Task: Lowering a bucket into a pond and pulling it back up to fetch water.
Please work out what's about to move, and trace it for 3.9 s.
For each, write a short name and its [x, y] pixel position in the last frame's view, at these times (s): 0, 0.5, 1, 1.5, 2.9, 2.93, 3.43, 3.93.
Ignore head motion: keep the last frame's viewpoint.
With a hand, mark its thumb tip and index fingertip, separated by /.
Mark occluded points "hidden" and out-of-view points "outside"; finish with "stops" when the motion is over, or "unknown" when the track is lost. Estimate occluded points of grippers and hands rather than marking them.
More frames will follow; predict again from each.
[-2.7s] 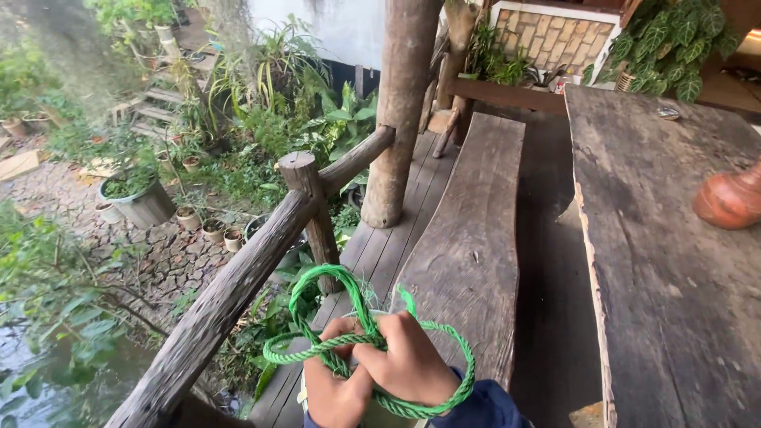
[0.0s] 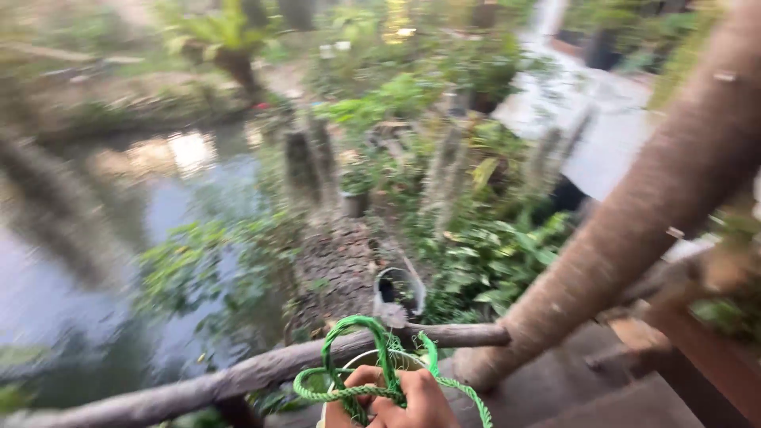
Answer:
green rope: [375, 380] [355, 362] [339, 362] [314, 386] outside outside outside outside
small olive-green plastic bucket: [380, 402] [364, 390] [353, 386] [340, 408] outside outside outside outside
left hand: [384, 405]/[385, 380] [378, 376]/[371, 358] [358, 366]/[351, 352] [335, 389]/[321, 376] outside outside outside outside
right hand: [379, 399]/[358, 390] [368, 374]/[346, 371] [351, 367]/[334, 372] [325, 393]/[311, 403] outside outside outside outside

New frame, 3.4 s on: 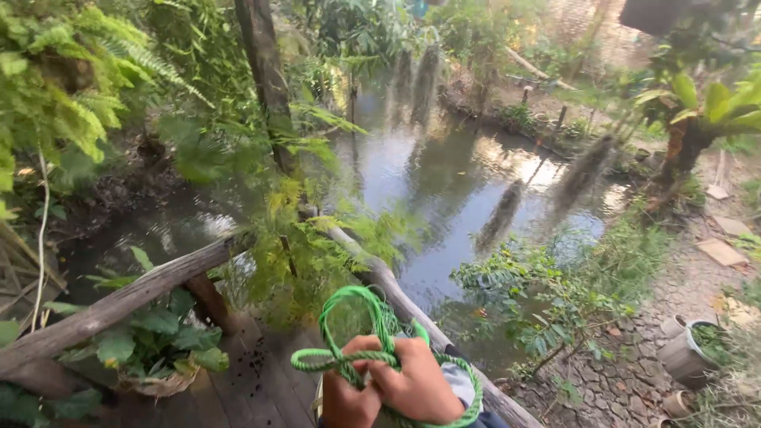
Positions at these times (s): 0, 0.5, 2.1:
green rope: [378, 352] [386, 264] outside
small olive-green plastic bucket: [380, 395] [387, 325] [342, 84]
left hand: [386, 370]/[384, 347] [400, 284]/[395, 283] unknown
right hand: [372, 359]/[356, 355] [385, 269]/[379, 272] outside

